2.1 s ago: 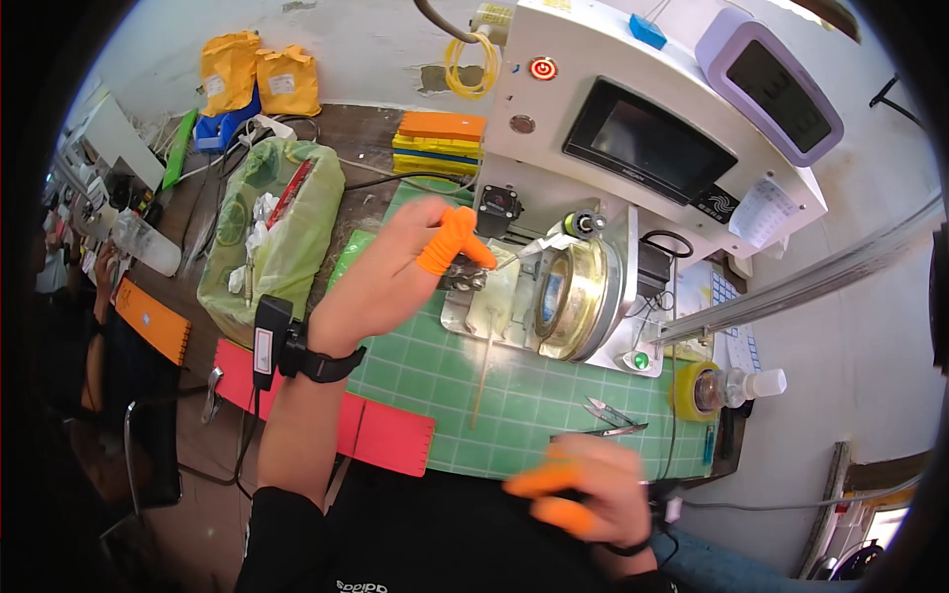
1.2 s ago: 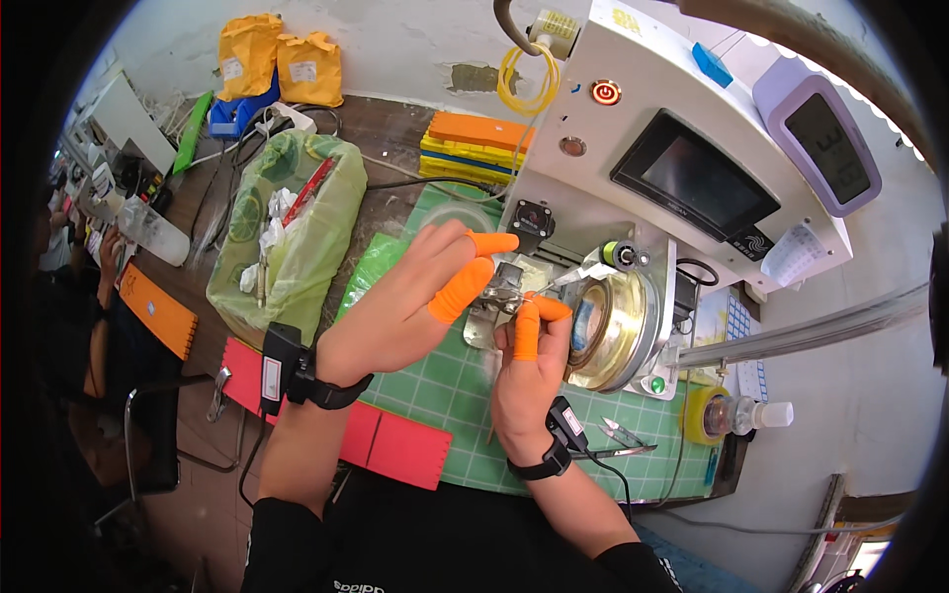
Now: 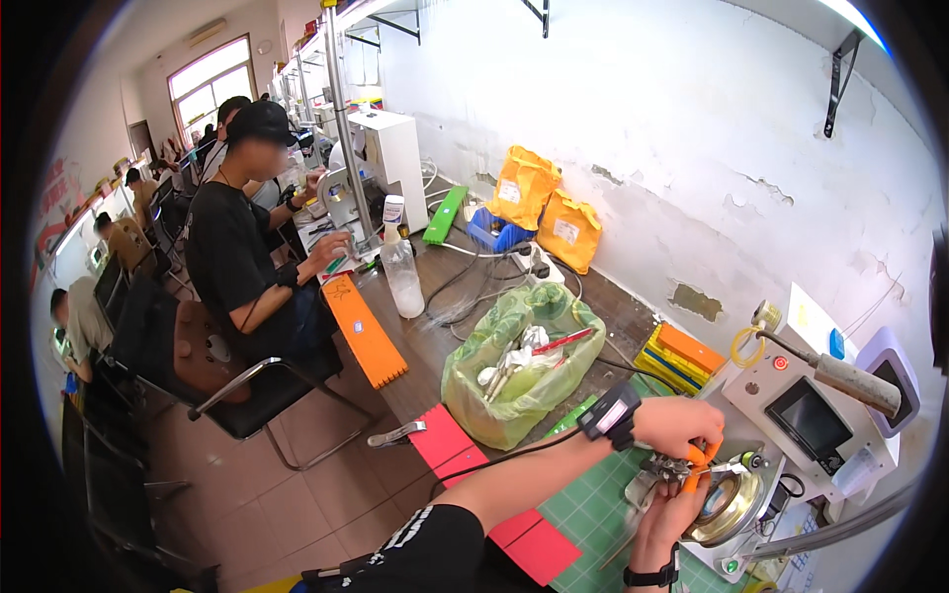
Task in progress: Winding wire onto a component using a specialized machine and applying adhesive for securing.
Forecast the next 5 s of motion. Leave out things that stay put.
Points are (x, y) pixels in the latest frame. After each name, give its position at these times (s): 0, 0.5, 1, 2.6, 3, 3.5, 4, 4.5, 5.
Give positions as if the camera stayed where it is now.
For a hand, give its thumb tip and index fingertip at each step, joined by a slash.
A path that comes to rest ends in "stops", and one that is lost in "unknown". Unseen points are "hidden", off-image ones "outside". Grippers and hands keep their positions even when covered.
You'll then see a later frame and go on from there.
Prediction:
wooden swab stick: (617, 550) hidden hidden (647, 532) (657, 515) (683, 549) (655, 545) (631, 532) (631, 532)
left hand: (695, 461)/(700, 458) (663, 530)/(663, 523) (606, 555)/(620, 546) (614, 551)/(627, 542) (618, 551)/(629, 543) (608, 559)/(607, 549) (607, 557)/(608, 548) (613, 555)/(619, 547) (667, 450)/(669, 445)
right hand: (694, 470)/(700, 456) (691, 496)/(689, 486) (674, 483)/(676, 477) (633, 551)/(643, 529) (643, 534)/(669, 501) outside/(674, 571) (630, 578)/(656, 553) (712, 591)/(732, 568) outside

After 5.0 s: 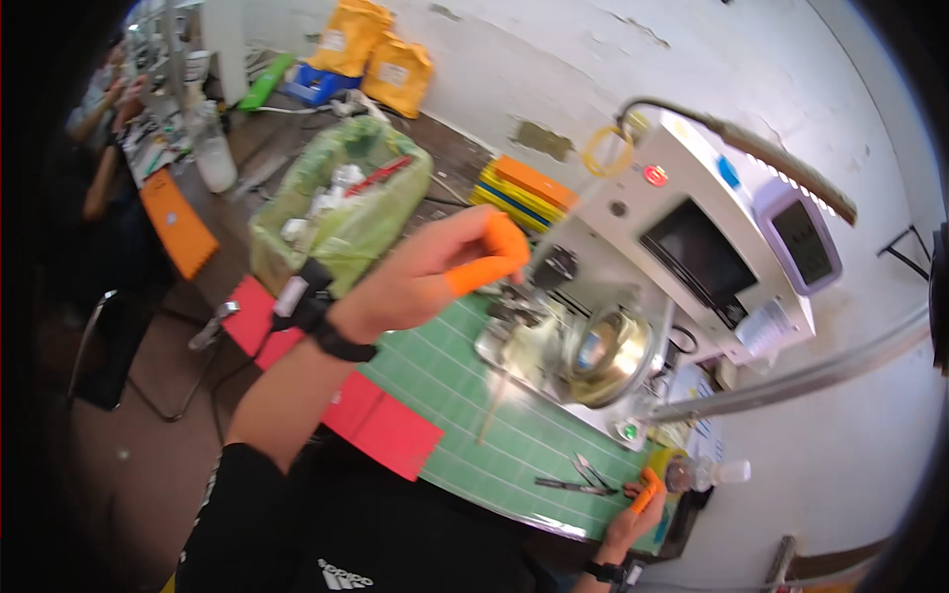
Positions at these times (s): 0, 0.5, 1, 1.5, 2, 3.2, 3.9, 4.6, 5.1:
left hand: (509, 276)/(511, 270) (501, 289)/(505, 281) (506, 285)/(509, 277) (503, 294)/(512, 281) (465, 255)/(474, 249) (499, 288)/(505, 277) (501, 287)/(505, 275) (504, 286)/(508, 273) (490, 283)/(495, 272)

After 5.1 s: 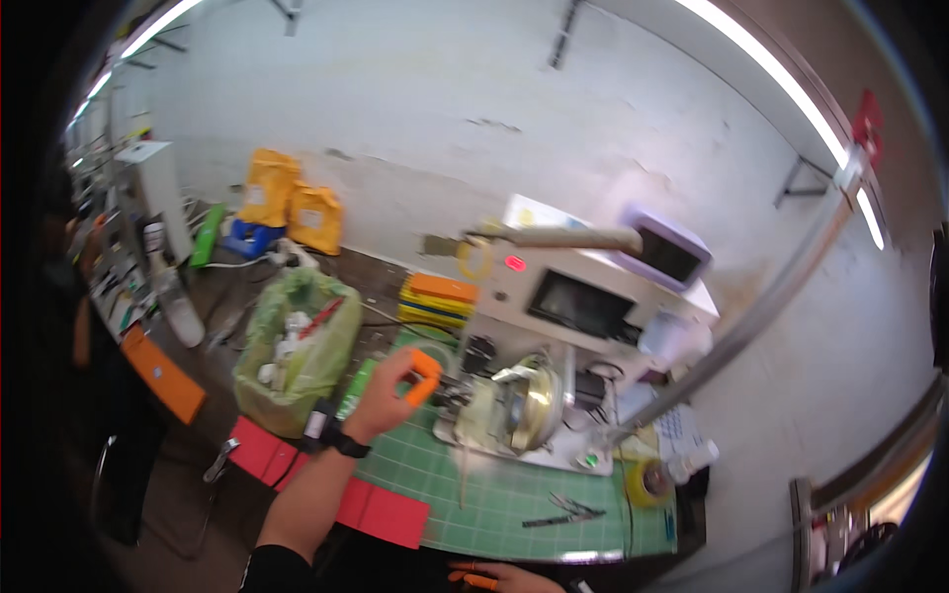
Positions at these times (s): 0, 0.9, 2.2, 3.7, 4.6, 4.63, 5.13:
metal thread snips: (572, 506) (572, 506) (582, 512) (484, 418) (502, 517) (506, 516) (563, 508)
left hand: (431, 385)/(432, 375) (428, 384)/(430, 376) (436, 391)/(436, 378) (472, 398)/(467, 391) (469, 393)/(468, 389) (471, 391)/(469, 385) (357, 405)/(358, 380)
right hand: (468, 577)/(454, 571) (561, 526)/(569, 490) (580, 521)/(584, 510) (502, 425)/(475, 426) (495, 526)/(488, 514) (501, 525)/(496, 515) (567, 516)/(567, 500)

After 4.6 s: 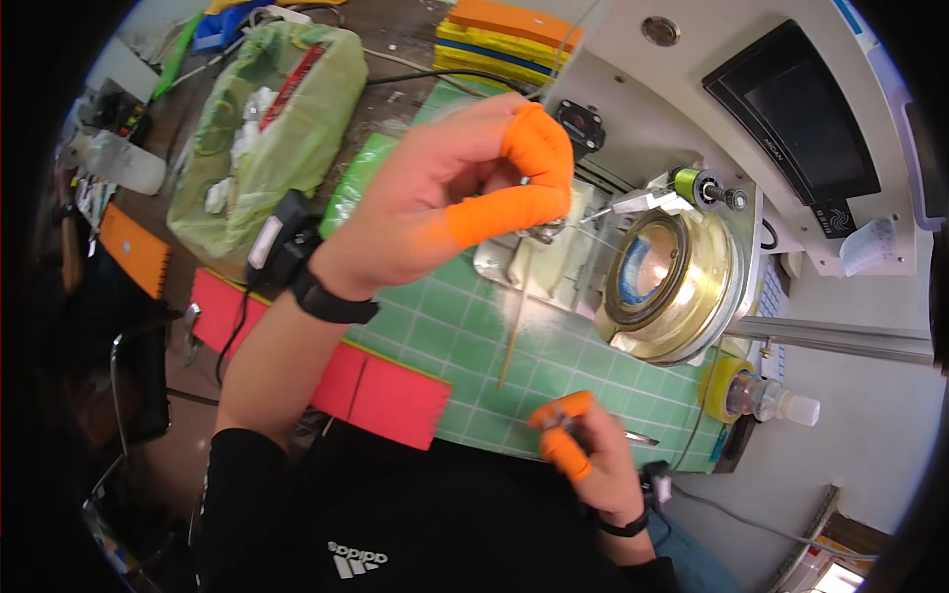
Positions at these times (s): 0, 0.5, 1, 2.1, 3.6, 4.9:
metal thread snips: (558, 421) (628, 395) stops
white needle-tip glue bottle: (798, 408) (798, 408) (798, 408) (798, 408) (817, 432) (761, 288)
tiny wire-wound component: hidden hidden hidden (552, 229) hidden (573, 282)
left hand: (553, 215)/(552, 202) (338, 221)/(342, 175) (376, 214)/(392, 158) (519, 253)/(529, 229) (522, 265)/(521, 248) (551, 291)/(552, 269)
right hand: (547, 431)/(544, 411) (629, 405)/(636, 384) (542, 409)/(553, 374) (565, 233)/(565, 217) (813, 431)/(823, 419) (785, 291)/(790, 224)

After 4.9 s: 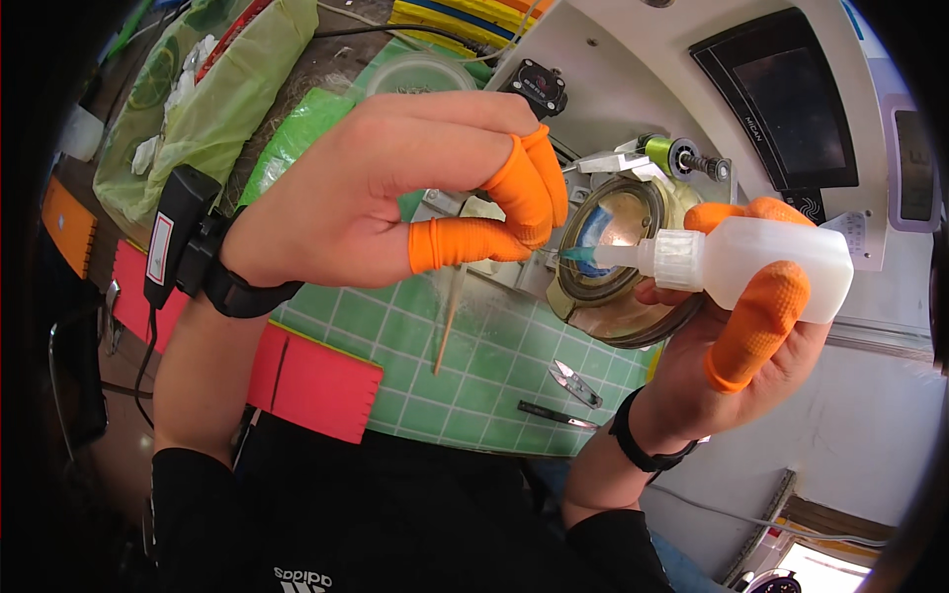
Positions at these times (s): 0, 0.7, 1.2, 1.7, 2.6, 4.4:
black tweezers: (559, 415) (559, 415) (559, 415) (560, 421) (761, 311) (550, 396)
white needle-tip glue bottle: (756, 267) (827, 433) (750, 391) stops
left hand: (512, 259)/(516, 232) (444, 229)/(434, 204) (427, 203)/(414, 187) (502, 242)/(499, 223) (511, 257)/(509, 234) (474, 226)/(458, 197)
right hand: (790, 269)/(779, 206) (833, 443)/(829, 422) (744, 404)/(757, 400) (573, 438)/(576, 421) (716, 289)/(731, 253) (610, 370)/(634, 356)

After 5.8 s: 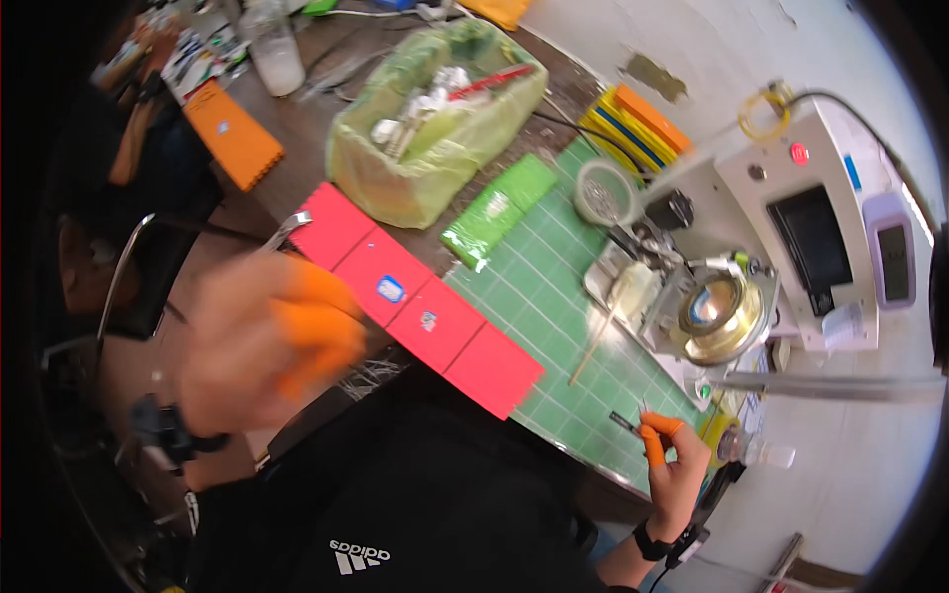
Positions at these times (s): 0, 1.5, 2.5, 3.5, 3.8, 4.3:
left hand: (344, 340)/(342, 326) (544, 464)/(554, 435) (182, 239)/(176, 204) (288, 268)/(283, 253) (294, 268)/(293, 257) (219, 242)/(230, 218)
right hand: (641, 436)/(650, 422) (557, 467)/(584, 428) (477, 400)/(496, 331) (473, 404)/(478, 326) unknown

